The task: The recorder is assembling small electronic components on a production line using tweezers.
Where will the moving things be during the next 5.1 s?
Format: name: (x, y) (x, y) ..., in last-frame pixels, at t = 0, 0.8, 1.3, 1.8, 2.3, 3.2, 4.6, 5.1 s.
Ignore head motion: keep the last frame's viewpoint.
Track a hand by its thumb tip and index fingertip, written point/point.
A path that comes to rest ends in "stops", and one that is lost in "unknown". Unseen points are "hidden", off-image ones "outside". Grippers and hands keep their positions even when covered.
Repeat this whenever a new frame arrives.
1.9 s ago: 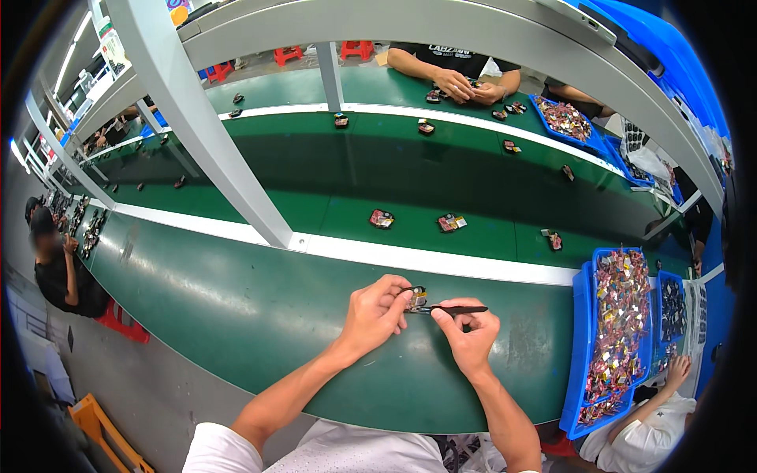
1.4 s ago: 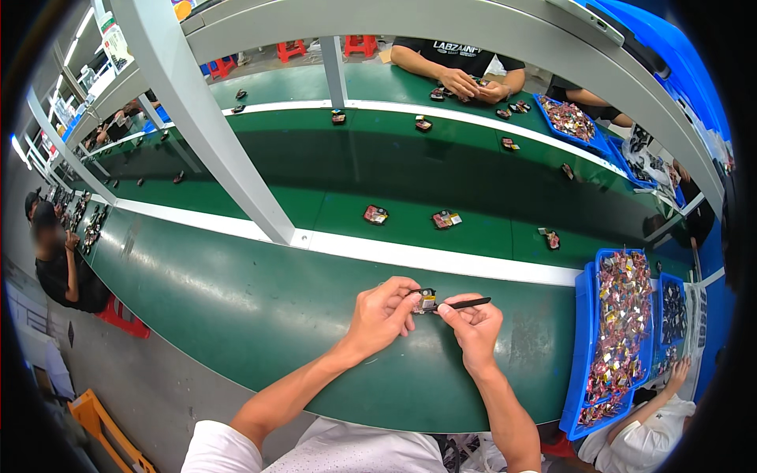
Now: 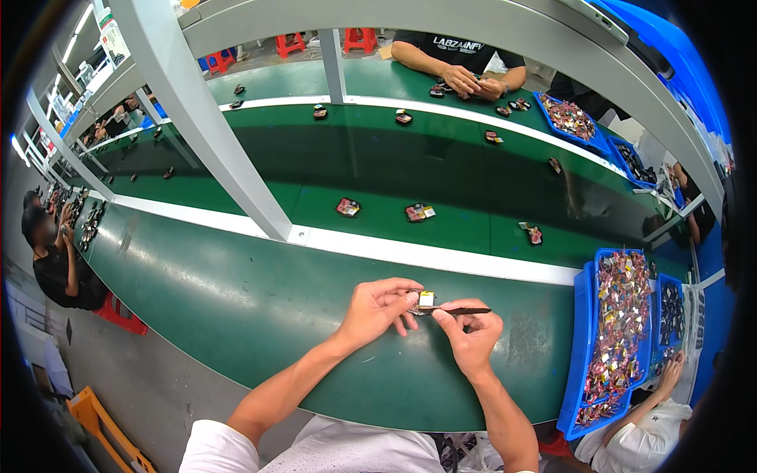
black tweezers: (460, 311) (451, 324) (443, 319) (461, 300) (446, 303) (454, 308) stops
small black electronic module with battery: (422, 302) (420, 303) (430, 304) (369, 207) stops
small black electronic module with battery: (418, 212) (418, 212) (418, 212) (392, 210) (378, 208) (414, 310) stops
left hand: (413, 296)/(422, 288) (415, 301)/(420, 290) (414, 293)/(418, 285) (413, 190)/(404, 187) (369, 202)/(358, 200) (406, 297)/(408, 293) (410, 298)/(409, 291) (413, 299)/(415, 293)
right hand: (438, 310)/(445, 306) (430, 318)/(435, 316) (431, 315)/(432, 313) (445, 298)/(454, 291) (433, 303)/(441, 298) (434, 311)/(440, 307) (436, 308)/(441, 302) (438, 308)/(444, 301)

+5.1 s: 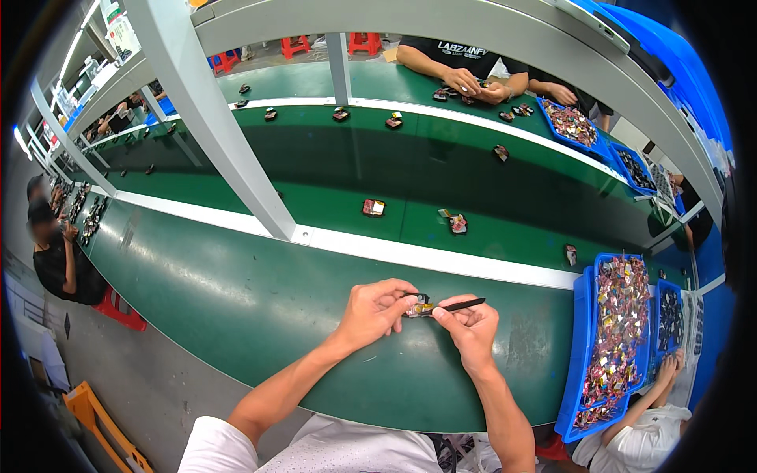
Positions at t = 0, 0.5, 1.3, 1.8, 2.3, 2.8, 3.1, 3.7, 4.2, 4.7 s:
black tweezers: (458, 305) (459, 305) (459, 321) (465, 319) (459, 325) (455, 326) (453, 328) (450, 328) (441, 338) (437, 340)
right hand: (438, 309)/(443, 303) (441, 308)/(446, 302) (434, 316)/(441, 313) (439, 317)/(445, 314) (434, 320)/(439, 318) (431, 322)/(438, 320) (430, 324)/(436, 322) (428, 324)/(434, 321) (422, 333)/(421, 333) (427, 346)/(417, 337)

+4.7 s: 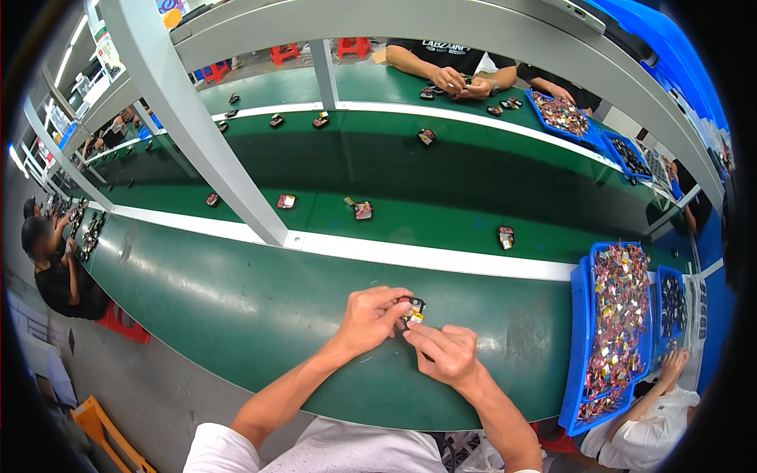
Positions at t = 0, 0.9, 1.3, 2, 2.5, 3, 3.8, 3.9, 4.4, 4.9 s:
black tweezers: (433, 338) (446, 317) (446, 313) (437, 313) (456, 300) (453, 305) (461, 309) (458, 312) (457, 316) (454, 319)
small black electronic module with battery: (413, 311) (415, 274) (291, 206) stops
small black electronic module with ribbon cable: (363, 210) (363, 210) (363, 210) (329, 220) (396, 303) (404, 302) (416, 306) stops
left hand: (407, 304)/(411, 295) (411, 258)/(413, 259) (390, 192)/(375, 194) (336, 208)/(330, 218) (388, 285)/(387, 283) (402, 297)/(399, 291) (407, 298)/(415, 290) (406, 298)/(416, 288) stops
right hand: (423, 344)/(413, 335) (437, 308)/(441, 307) (435, 306)/(442, 306) (425, 309)/(431, 307) (437, 305)/(443, 299) (434, 307)/(441, 302) (437, 310)/(443, 306) (436, 311)/(442, 308) stops

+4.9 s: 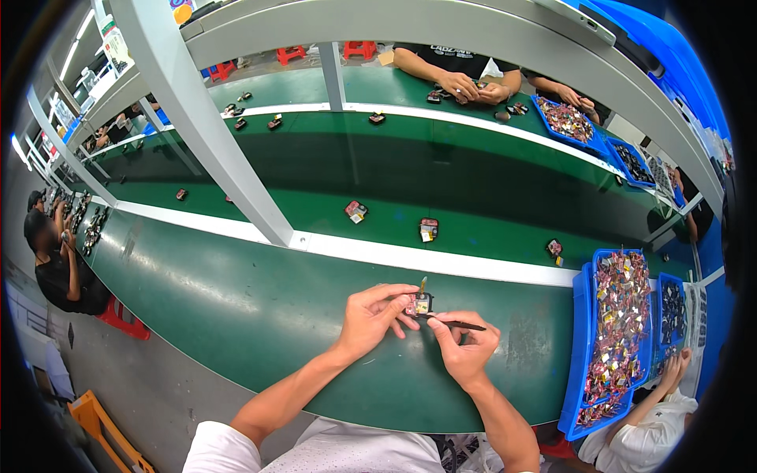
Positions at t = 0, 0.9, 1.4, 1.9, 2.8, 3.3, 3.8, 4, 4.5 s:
black tweezers: (455, 323) (451, 321) (453, 321) (453, 321) (448, 330) (435, 342) (445, 324) (467, 307) (452, 309)
small black electronic module with ribbon cable: (419, 304) (407, 304) (406, 303) (406, 304) (405, 307) (410, 309) (424, 305) (433, 249) (368, 215)
small black electronic module with battery: (428, 229) (428, 229) (428, 229) (428, 229) (428, 229) (428, 229) (428, 229) (428, 229) (359, 201)
right hand: (434, 318)/(441, 316) (432, 319)/(439, 315) (432, 318)/(440, 314) (432, 319)/(440, 314) (424, 326)/(430, 323) (423, 338)/(417, 337) (434, 316)/(431, 315) (455, 300)/(461, 300) (442, 301)/(450, 300)

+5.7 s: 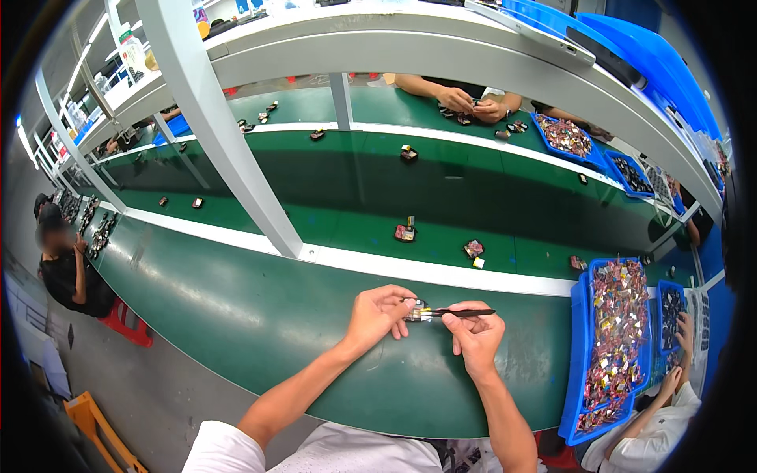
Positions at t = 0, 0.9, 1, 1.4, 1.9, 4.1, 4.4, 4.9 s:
black tweezers: (462, 313) (459, 314) (459, 314) (460, 314) (461, 314) (460, 323) (453, 325) (450, 335)
right hand: (445, 317)/(451, 309) (440, 318)/(444, 311) (440, 317)/(445, 311) (441, 319)/(444, 311) (442, 319)/(446, 311) (441, 321)/(446, 317) (436, 323)/(441, 319) (432, 330)/(435, 329)

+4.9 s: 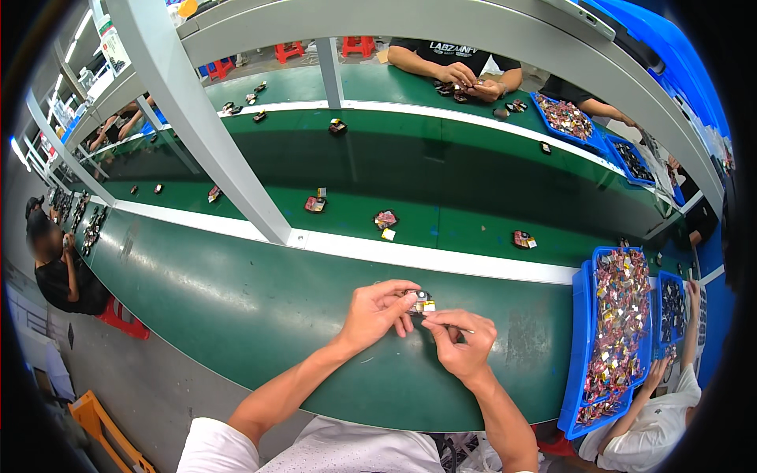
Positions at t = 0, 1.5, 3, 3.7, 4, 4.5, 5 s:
black tweezers: (448, 325) (462, 304) (460, 303) (459, 302) (460, 302) (463, 316) (461, 325)
small black electronic module with battery: (421, 303) (438, 271) (390, 214) stops
small black electronic module with battery: (386, 220) (386, 220) (414, 308) (418, 305) (423, 307) (419, 309) (412, 301)
left hand: (412, 296)/(419, 289) (424, 252)/(426, 256) (408, 293)/(408, 288) (409, 297)/(412, 289) (411, 300)/(415, 289) (410, 302)/(417, 295) (407, 305)/(414, 292)
right hand: (429, 320)/(432, 319) (448, 299)/(455, 297) (439, 306)/(446, 299) (437, 306)/(444, 301) (442, 306)/(447, 300) (440, 315)/(446, 313) (437, 320)/(444, 319)

